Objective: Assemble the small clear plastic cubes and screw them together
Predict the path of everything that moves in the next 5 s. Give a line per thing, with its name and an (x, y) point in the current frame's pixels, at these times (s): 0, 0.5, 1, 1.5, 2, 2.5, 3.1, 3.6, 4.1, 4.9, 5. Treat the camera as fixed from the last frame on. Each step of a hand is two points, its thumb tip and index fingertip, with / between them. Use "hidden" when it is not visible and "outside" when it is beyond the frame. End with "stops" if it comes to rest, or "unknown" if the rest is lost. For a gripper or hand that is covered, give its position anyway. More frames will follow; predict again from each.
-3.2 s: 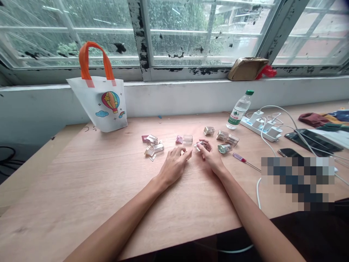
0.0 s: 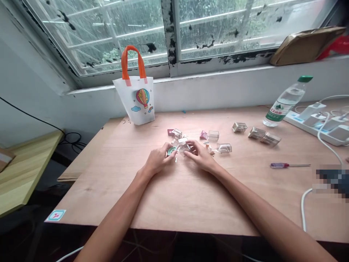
green cube base: (171, 151) (173, 151) (172, 152) (168, 155) (169, 159) (167, 156) (169, 153) (171, 151) stops
clear plastic cube cover: (184, 148) (187, 145) (179, 145) (194, 157) (179, 156) stops
clear plastic cube cover: (272, 140) (272, 140) (272, 140) (272, 140) (272, 140) (270, 146) (266, 153) (252, 163) (250, 160) stops
tan cube base: (265, 137) (265, 137) (265, 137) (265, 137) (265, 137) (262, 143) (258, 150) (224, 164) (231, 160) (233, 158) (234, 162)
left hand: (176, 152)/(174, 150) (179, 156)/(177, 149) (171, 148)/(172, 150) (166, 147)/(167, 152) (171, 150)/(170, 152) (165, 149)/(167, 150) (178, 153)/(179, 152) (224, 153)/(226, 171) (234, 168)/(240, 159) (238, 166)/(240, 156) (239, 166)/(239, 156)
right hand: (185, 152)/(184, 144) (191, 143)/(190, 140) (183, 141)/(181, 140) (194, 157)/(193, 151) (179, 159)/(181, 153) (246, 136)/(248, 130) (264, 158)/(263, 148) (257, 169)/(252, 154) (253, 162)/(251, 150) stops

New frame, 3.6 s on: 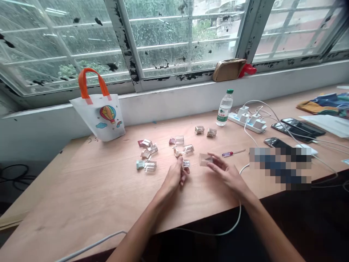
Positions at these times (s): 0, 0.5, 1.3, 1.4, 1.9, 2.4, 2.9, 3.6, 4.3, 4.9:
tan cube base: (185, 164) (193, 161) (193, 158) (195, 161) (190, 156) (191, 156) (192, 154) (194, 155) (182, 154) (181, 154)
left hand: (183, 155)/(189, 171) (197, 167)/(200, 158) (198, 164)/(198, 155) (199, 164)/(198, 155) (190, 152)/(191, 153) (193, 155)/(191, 154) (195, 157)/(190, 153) (196, 159)/(192, 153) (190, 153)/(186, 150) (188, 153)/(185, 151)
right hand: (208, 163)/(206, 152) (207, 159)/(207, 149) (208, 158)/(208, 149) (208, 158)/(208, 149) (204, 160)/(204, 153) (195, 160)/(195, 160) (196, 160)/(194, 156) (196, 159)/(198, 158) (201, 163)/(200, 159) (190, 191)/(193, 168)

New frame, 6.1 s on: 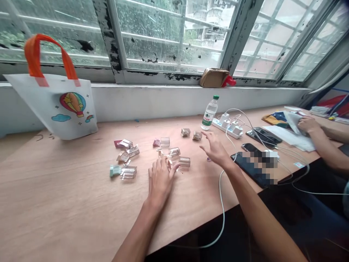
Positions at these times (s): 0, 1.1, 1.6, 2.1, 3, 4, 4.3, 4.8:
clear plastic cube cover: (198, 136) (171, 207) (140, 219) (139, 209) (149, 195) (153, 196) (145, 203) (121, 198)
olive cube base: (195, 135) (160, 209) (129, 222) (126, 212) (117, 206) (104, 197) (108, 206) (105, 205)
left hand: (176, 165)/(168, 161) (158, 218)/(166, 197) (125, 234)/(137, 215) (126, 222)/(137, 205) (124, 206)/(126, 191) (110, 203)/(109, 182) (103, 206)/(106, 196) (95, 203)/(103, 196)
right hand: (200, 148)/(199, 132) (170, 220)/(164, 199) (144, 230)/(133, 213) (142, 220)/(136, 200) (152, 204)/(149, 187) (156, 206)/(153, 188) (146, 215)/(143, 197) (119, 216)/(123, 193)

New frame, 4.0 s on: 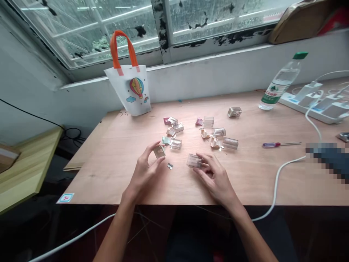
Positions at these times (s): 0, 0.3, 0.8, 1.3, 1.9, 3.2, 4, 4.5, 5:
clear plastic cube cover: (194, 161) (187, 164) (169, 156) stops
olive cube base: (159, 152) (161, 159) (159, 158) (158, 155) stops
clear plastic cube cover: (236, 112) (236, 112) (236, 112) (232, 109) (226, 162) (235, 159) (230, 165) (222, 163) (223, 158)
olive cube base: (230, 112) (230, 112) (230, 112) (227, 110) (217, 163) (211, 163) (198, 156) (201, 153) (209, 155)
left hand: (164, 157)/(162, 143) (159, 157)/(160, 153) (154, 155)/(158, 153) unknown
right hand: (197, 168)/(195, 154) (188, 172)/(186, 159) (169, 168)/(171, 153) (234, 108)/(233, 99) (229, 171)/(224, 153) (236, 166)/(237, 152) (231, 172)/(233, 154) (223, 170)/(221, 155) (296, 148)/(307, 135)

